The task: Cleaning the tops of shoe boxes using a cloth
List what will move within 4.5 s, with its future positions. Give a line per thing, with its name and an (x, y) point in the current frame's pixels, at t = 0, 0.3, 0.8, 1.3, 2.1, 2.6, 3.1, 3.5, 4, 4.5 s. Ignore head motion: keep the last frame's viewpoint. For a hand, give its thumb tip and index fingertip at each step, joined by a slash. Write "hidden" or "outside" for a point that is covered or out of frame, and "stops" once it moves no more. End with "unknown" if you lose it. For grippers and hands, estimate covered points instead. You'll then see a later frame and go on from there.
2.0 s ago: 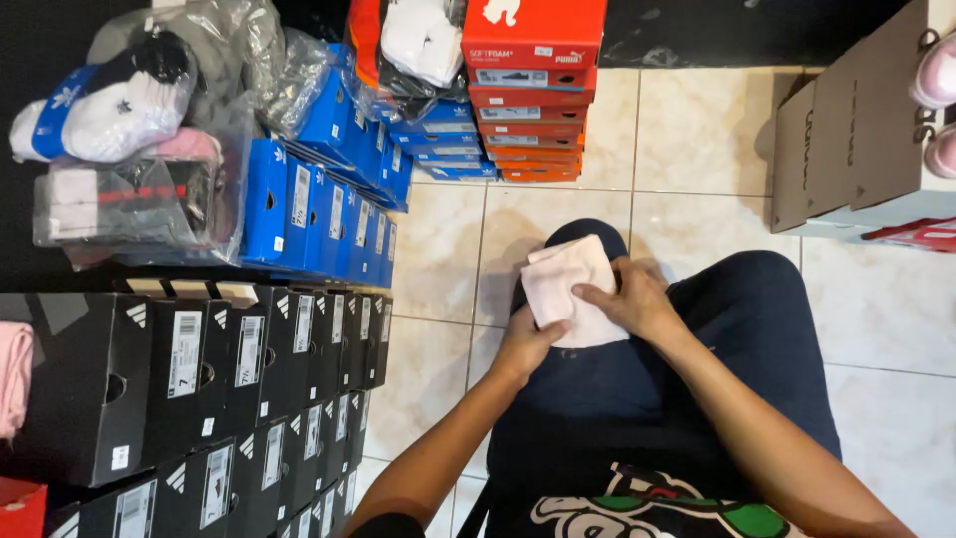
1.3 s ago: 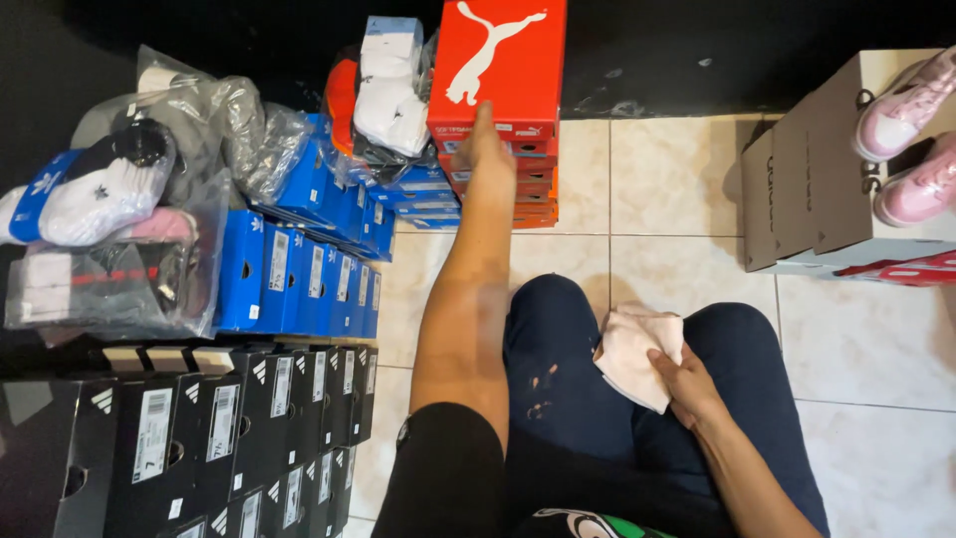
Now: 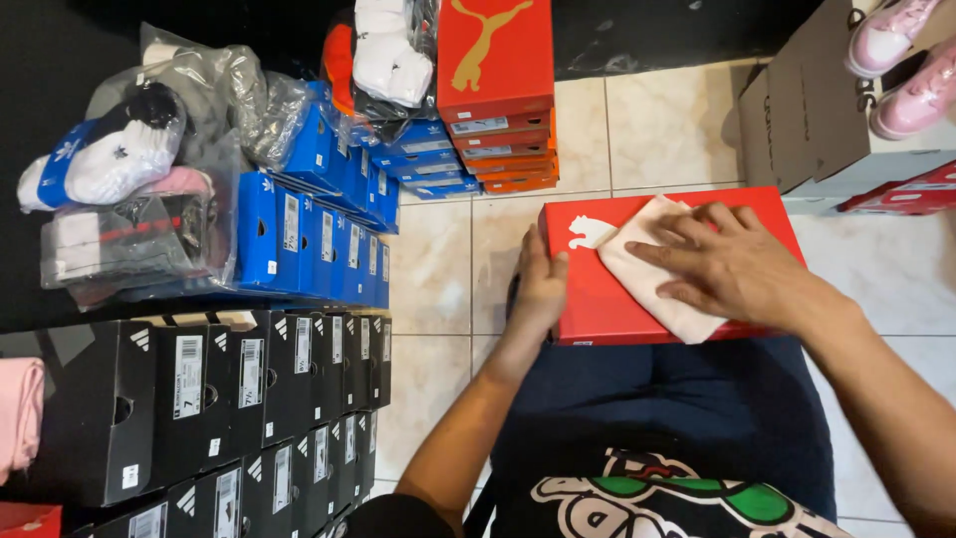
pale pink cloth: (657, 269) (735, 240) (599, 222) (725, 219) (774, 224) (616, 219) (620, 232) (706, 304) (830, 333) (862, 238)
red Puma shoe box with white logo: (669, 266) (690, 266) (703, 260) (703, 260) (700, 256) (693, 249) (683, 254) (707, 276) (737, 314) (739, 186)
left hand: (564, 256)/(534, 228) (586, 240)/(556, 207) (565, 219)/(566, 210) (573, 214)/(571, 195) (576, 171)/(586, 168) (566, 178)/(577, 182) (552, 185)/(561, 187) (584, 230)/(570, 243) (630, 344)/(610, 326) (651, 249)/(643, 241)
right hand: (663, 289)/(643, 250) (700, 262)/(740, 211) (580, 257)/(578, 209) (671, 240)/(712, 195) (724, 247)/(764, 206) (601, 261)/(597, 203) (581, 277)/(610, 211) (679, 359)/(694, 303) (794, 355)/(816, 322) (871, 260)/(854, 251)

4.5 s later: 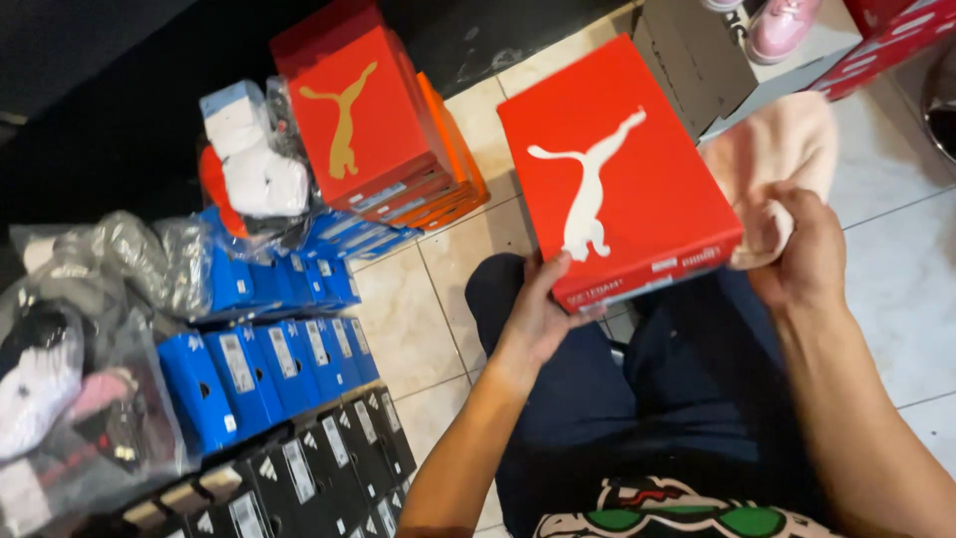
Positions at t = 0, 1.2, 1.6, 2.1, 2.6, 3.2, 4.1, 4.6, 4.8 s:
pale pink cloth: (769, 172) (674, 132) (626, 135) (602, 130) (642, 223) (671, 206) (663, 224) (656, 240) (585, 252)
red Puma shoe box with white logo: (615, 176) (613, 53) (619, 66) (632, 69) stops
red Puma shoe box with gold logo: (353, 112) (353, 112) (353, 112) (353, 112) (322, 71) (375, 72) (557, 222) (641, 286) (650, 271)
left hand: (561, 261)/(560, 244) (599, 107)/(589, 99) (596, 125)/(587, 113) (562, 180)/(559, 170) (338, 133)/(348, 165) (388, 138)/(405, 131) (469, 235)/(489, 228) (558, 261)/(543, 237) (554, 245)/(546, 224)
right hand: (785, 193)/(767, 186) (691, 129)/(679, 134) (634, 133)/(633, 127) (613, 138)/(606, 125) (649, 218)/(639, 217) (680, 200)/(667, 202) (785, 286)/(766, 277) (632, 256)/(653, 212) (584, 276)/(569, 233)

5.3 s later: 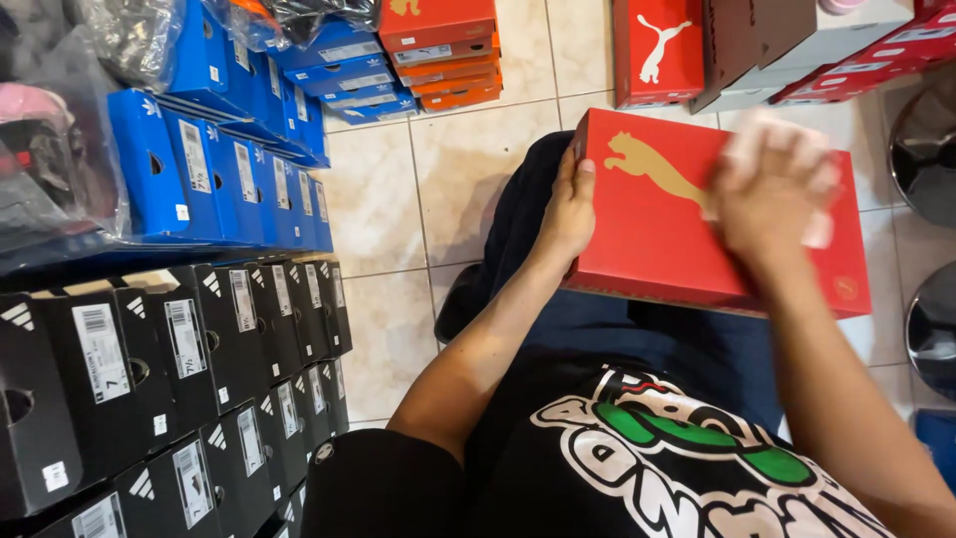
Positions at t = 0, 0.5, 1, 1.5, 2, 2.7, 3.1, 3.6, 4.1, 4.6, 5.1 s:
pale pink cloth: (777, 172) (715, 200) (639, 191) (837, 204) (701, 209) (748, 389) (789, 357) (873, 157) (674, 182) (670, 181) (663, 191)
red Puma shoe box with gold logo: (720, 212) (713, 209) (712, 218) (709, 216) (703, 215) (711, 224) (702, 197) (712, 28) (656, 1) (643, 46) (659, 72)
left hand: (584, 165)/(577, 144) (603, 109)/(600, 95) (595, 110)/(608, 111) (591, 117)/(606, 127) (584, 123)/(597, 135) (598, 230)/(597, 223) (638, 243)/(612, 237) (672, 80)/(628, 51) outside (638, 12)/outside (640, 24)/(626, 18)
right hand: (726, 165)/(769, 129) (685, 235)/(689, 189) (599, 221)/(619, 157) (785, 198)/(824, 156) (694, 260)/(687, 213) (792, 319)/(740, 322) (794, 284)/(751, 299) (949, 91)/(892, 92) (694, 139)/(675, 136) (704, 168)/(660, 155) (690, 175)/(650, 169)

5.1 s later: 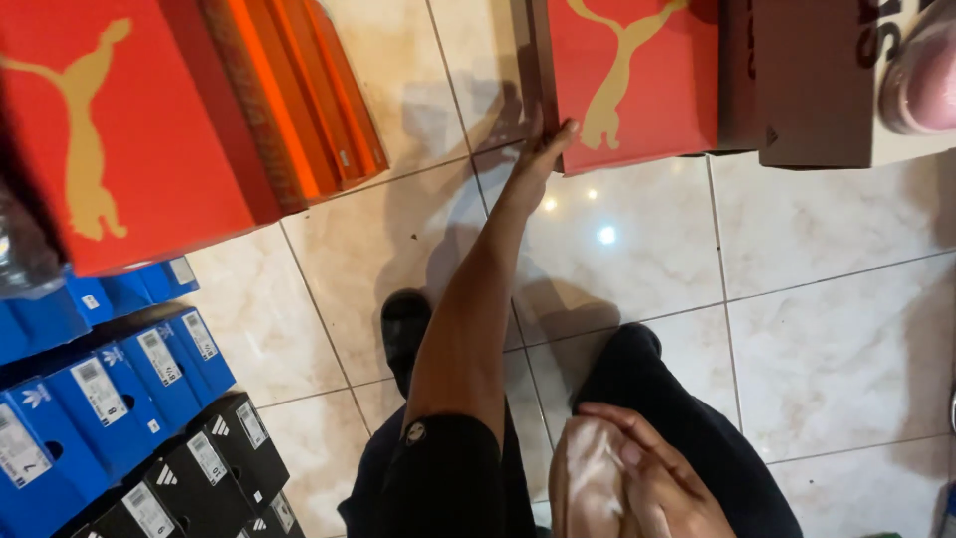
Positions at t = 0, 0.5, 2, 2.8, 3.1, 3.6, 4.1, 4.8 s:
pale pink cloth: (592, 478) (581, 407) (547, 341) outside outside (517, 441) (630, 412) (672, 390)
red Puma shoe box with gold logo: (630, 75) (614, 176) stops
red Puma shoe box with gold logo: (127, 134) (127, 134) (51, 167) outside outside outside outside outside
left hand: (572, 130)/(556, 101) (466, 292)/(463, 272) (224, 178)/(253, 178) outside/(341, 473) outside/(418, 475) (475, 492)/(447, 435) (483, 407)/(482, 344) (474, 403)/(472, 348)
right hand: (629, 449)/(579, 423) (604, 400)/(590, 380) (560, 328)/(550, 306) outside outside/(623, 491) (513, 451)/(498, 422) (572, 412)/(629, 368) (613, 389)/(668, 358)

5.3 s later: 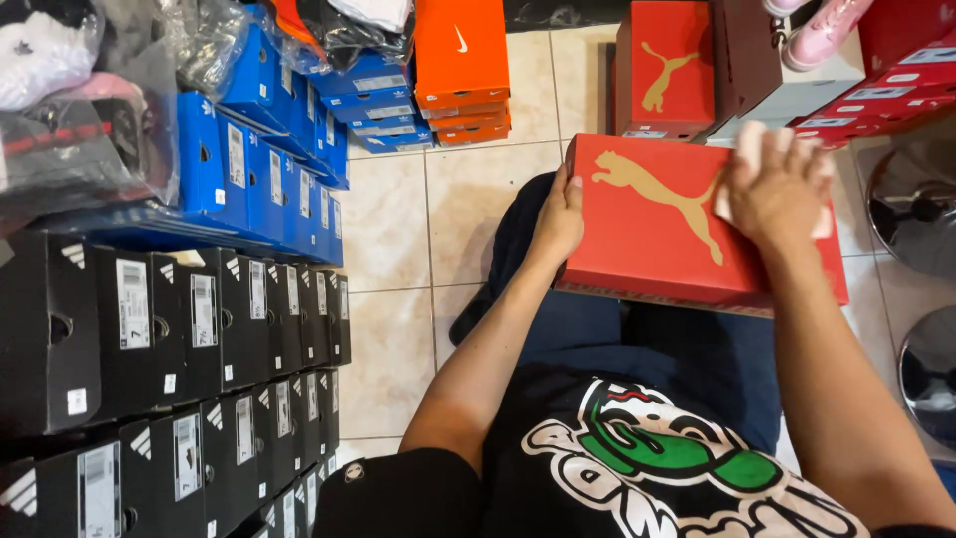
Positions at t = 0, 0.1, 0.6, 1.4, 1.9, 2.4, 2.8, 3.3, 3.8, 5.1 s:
pale pink cloth: (769, 179) (776, 185) (666, 238) (737, 200) (745, 190) (665, 373) (647, 366) (805, 190) (787, 100) (710, 132)
red Puma shoe box with gold logo: (702, 221) (703, 230) (683, 218) (666, 232) (667, 227) (647, 234) (605, 213) (671, 90) (698, 65) (689, 104)
left hand: (578, 183)/(566, 168) (578, 185)/(567, 169) (559, 190)/(557, 166) (554, 194)/(540, 172) (590, 190)/(556, 132) (641, 175)/(599, 184) (543, 218)/(536, 225) (648, 124)/(617, 74) (681, 45)/(648, 14) (659, 88)/(622, 86)
right hand: (726, 163)/(760, 136) (735, 167)/(775, 138) (642, 267)/(641, 210) (678, 185)/(717, 160) (678, 192)/(714, 177) (675, 351)/(651, 333) (654, 297)/(641, 304) (797, 122)/(761, 149) (795, 40)/(791, 62) (737, 91)/(727, 100)

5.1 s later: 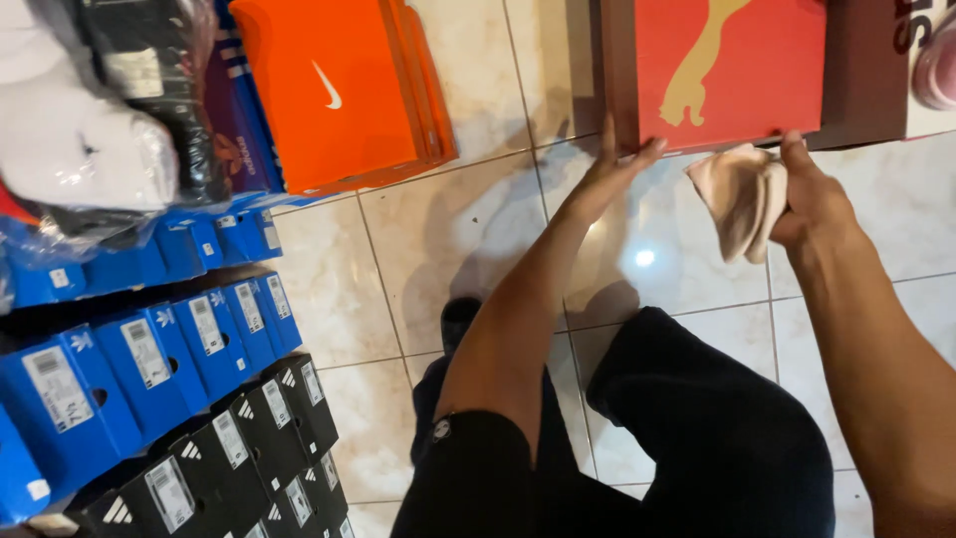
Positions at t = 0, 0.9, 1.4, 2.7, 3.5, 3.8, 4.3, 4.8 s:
pale pink cloth: (741, 200) (606, 313) (601, 320) hidden (867, 511) (588, 473) (761, 514) outside
red Puma shoe box with gold logo: (726, 67) (762, 51) stops
orange Nike shoe box: (329, 87) (371, 106) (368, 121) outside outside outside outside outside
left hand: (659, 154)/(609, 118) (395, 141)/(391, 152) (385, 164)/(391, 170) outside/(529, 442) (563, 536)/(541, 461) outside/(548, 482) (545, 500)/(562, 433) (550, 434)/(534, 372)
right hand: (792, 137)/(772, 150) (621, 291)/(615, 286) (615, 301)/(601, 289) unknown

